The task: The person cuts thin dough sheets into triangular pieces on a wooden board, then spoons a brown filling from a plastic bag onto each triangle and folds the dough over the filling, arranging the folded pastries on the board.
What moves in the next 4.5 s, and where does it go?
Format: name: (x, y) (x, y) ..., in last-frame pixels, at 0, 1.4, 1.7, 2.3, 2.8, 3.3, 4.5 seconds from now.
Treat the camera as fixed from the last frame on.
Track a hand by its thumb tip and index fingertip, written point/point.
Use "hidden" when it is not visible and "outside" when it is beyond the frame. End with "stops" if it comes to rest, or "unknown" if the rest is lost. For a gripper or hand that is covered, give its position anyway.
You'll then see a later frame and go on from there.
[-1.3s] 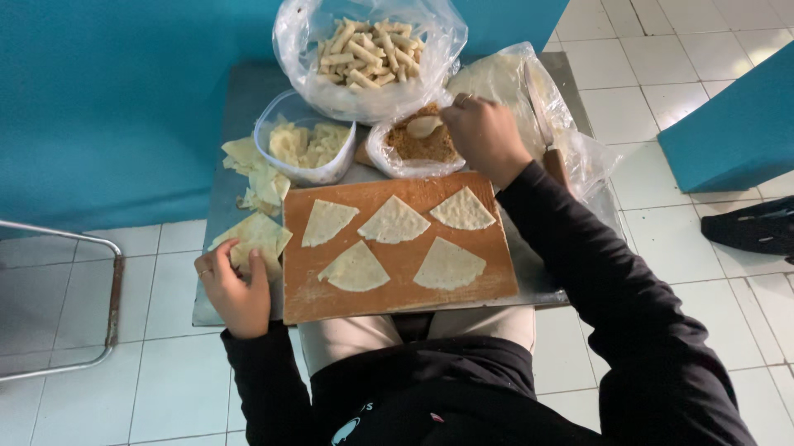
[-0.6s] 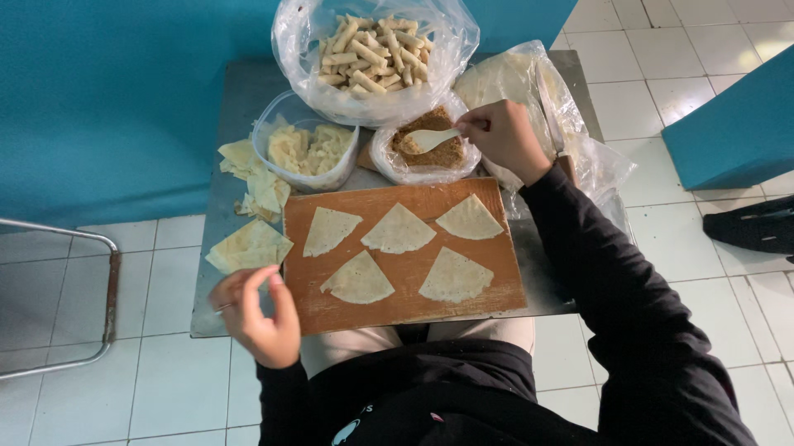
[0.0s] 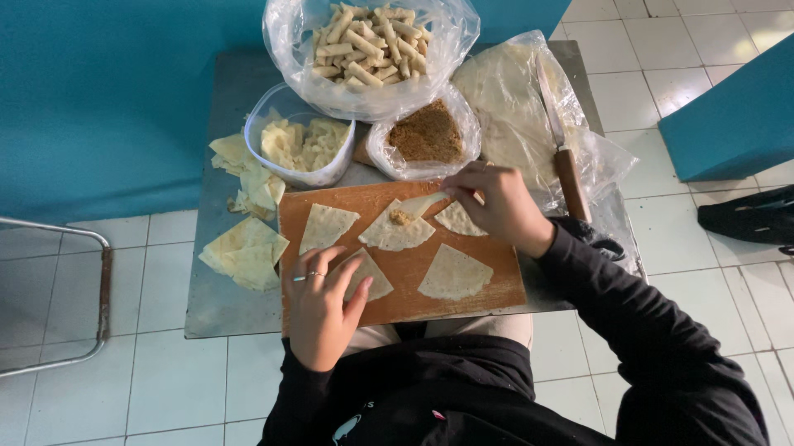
white plastic spoon: (423, 203) (437, 193) (448, 132) (441, 147) (467, 170) (479, 253) (475, 261)
left hand: (368, 279)/(359, 254) (393, 274)/(389, 249) (395, 260)/(395, 246) (408, 271)/(400, 266) (425, 288)/(418, 283) (428, 285)/(424, 268) (435, 292)/(436, 273)
right hand: (451, 191)/(446, 186) (473, 182)/(467, 176) (474, 129)/(469, 125) (464, 137)/(461, 130) (502, 158)/(500, 152) (516, 247)/(510, 236) (517, 263)/(508, 252)

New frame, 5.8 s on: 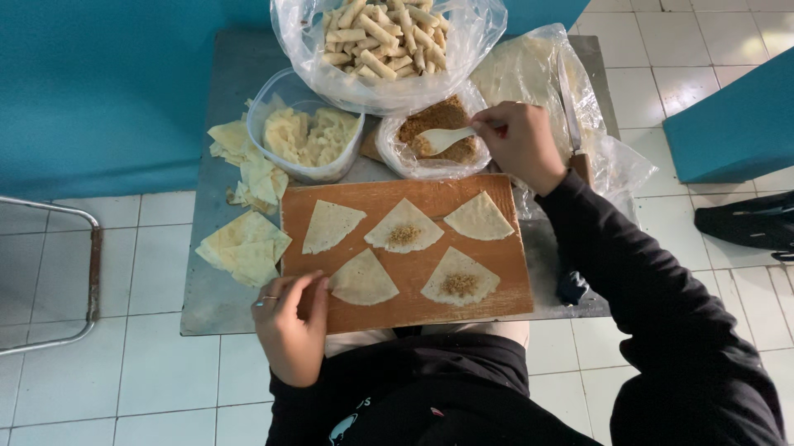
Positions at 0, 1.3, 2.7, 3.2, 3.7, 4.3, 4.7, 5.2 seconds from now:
white plastic spoon: (448, 138) (505, 211) (460, 134) (446, 141) (440, 196) (386, 266) (373, 271) (376, 274)
left hand: (326, 283)/(318, 275) (332, 279)/(323, 271) (344, 289)/(335, 286) (350, 289)/(342, 269) (335, 286)/(329, 272) (330, 286)/(329, 273) (358, 297)/(338, 271) (357, 295)/(336, 264)
right hand: (477, 126)/(474, 121) (546, 215)/(533, 204) (490, 125)/(487, 125) (475, 127)/(474, 125) (478, 180)/(472, 176) (418, 268)/(402, 254) (417, 289)/(394, 270) (420, 293)/(397, 273)

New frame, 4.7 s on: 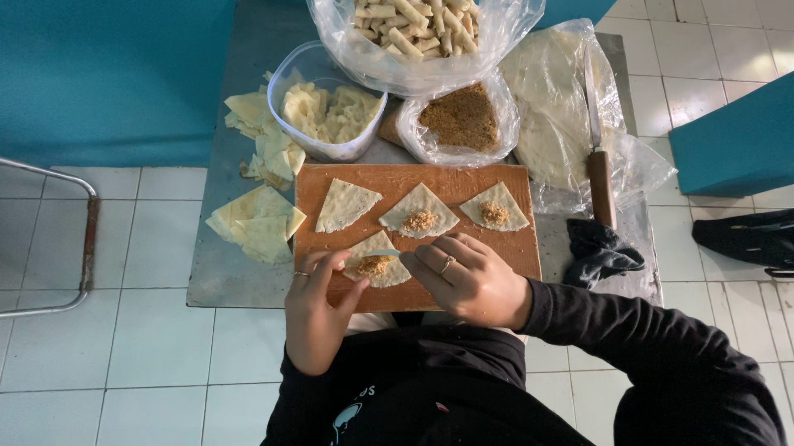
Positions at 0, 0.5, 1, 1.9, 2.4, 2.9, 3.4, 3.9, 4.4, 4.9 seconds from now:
white plastic spoon: (385, 253) (387, 256) (392, 253) (454, 132) (475, 118) (381, 179) (364, 181) (361, 182) (363, 181) (372, 175)
left hand: (366, 279)/(347, 251) (364, 278)/(346, 244) (356, 276)/(366, 254) (346, 269)/(341, 244) (332, 250)/(327, 230) (328, 247)/(315, 230) (334, 241)/(331, 211) stops
right hand: (427, 274)/(407, 253) (430, 278)/(410, 256) (433, 267)/(421, 248) (479, 120)/(472, 117) (510, 108)/(508, 106) (405, 160)/(401, 156) (390, 169)/(378, 163) (388, 175)/(372, 167) (392, 173)/(376, 164) (397, 161)/(392, 156)

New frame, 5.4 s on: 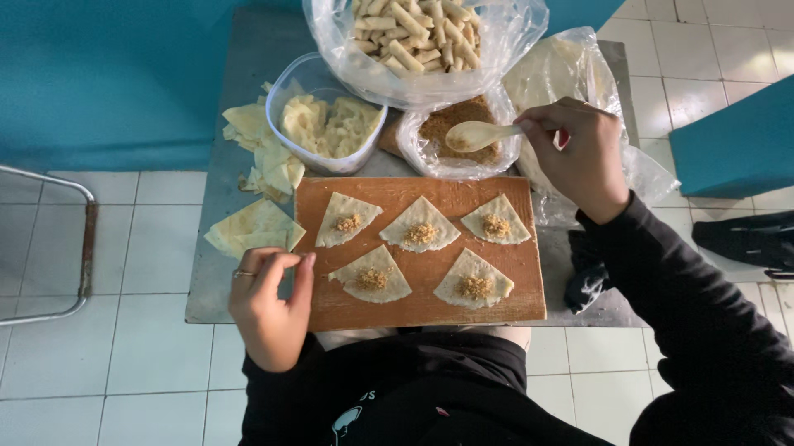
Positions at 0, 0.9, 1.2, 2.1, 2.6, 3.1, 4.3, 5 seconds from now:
white plastic spoon: (483, 134) hidden hidden hidden (471, 147) stops
left hand: (311, 255)/(298, 263) (323, 256)/(322, 255) (325, 256)/(324, 256) (326, 254)/(324, 253) (335, 254)/(331, 252) (340, 260)/(335, 252) (409, 269)/(396, 242) (409, 268)/(395, 243)
right hand: (522, 125)/(517, 122) (344, 117)/(312, 92) (372, 131)/(350, 121) (364, 123)/(344, 113) (383, 141)/(359, 121) (400, 153)/(385, 136) (466, 228)/(439, 214) (518, 208)/(487, 184)

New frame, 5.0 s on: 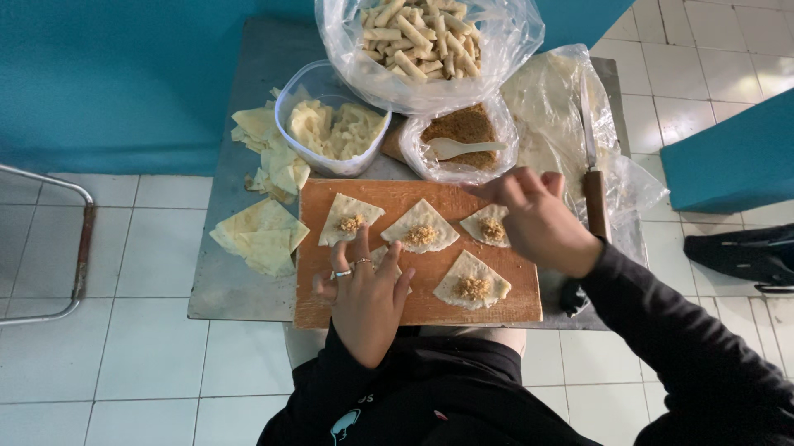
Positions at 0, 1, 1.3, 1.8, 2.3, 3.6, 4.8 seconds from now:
left hand: (408, 271)/(395, 246) (435, 312)/(436, 293) stops
right hand: (515, 215)/(485, 190) (528, 231)/(506, 195) (522, 238)/(497, 203) (541, 234)/(519, 196) (517, 286)/(483, 254) (504, 285)/(474, 268) (510, 286)/(481, 276)

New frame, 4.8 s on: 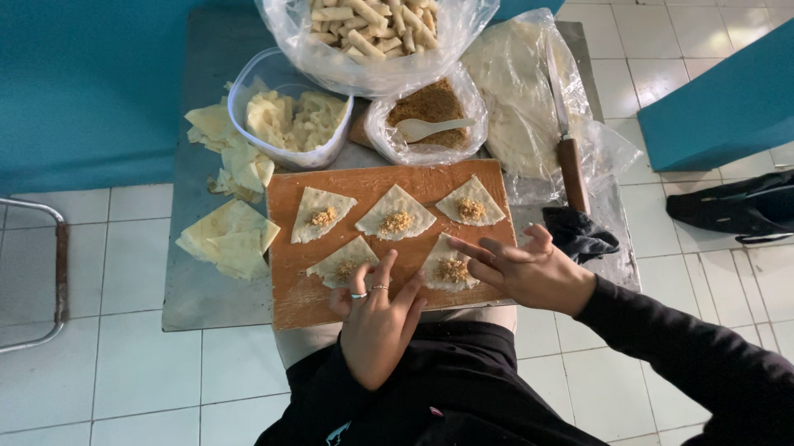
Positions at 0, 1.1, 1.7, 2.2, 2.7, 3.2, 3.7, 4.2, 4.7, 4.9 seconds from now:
left hand: (422, 301)/(420, 275) (328, 294)/(324, 282) (341, 290)/(332, 267) (342, 291)/(331, 268) (341, 291)/(332, 270) (340, 291)/(332, 274) (328, 278)/(312, 262) stops
right hand: (495, 262)/(465, 255) (353, 133)/(324, 112) (406, 254)/(391, 250) (409, 259)/(389, 252) (418, 251)/(377, 234) (422, 234)/(388, 233) (347, 127)/(321, 116) (349, 123)/(323, 107) stops

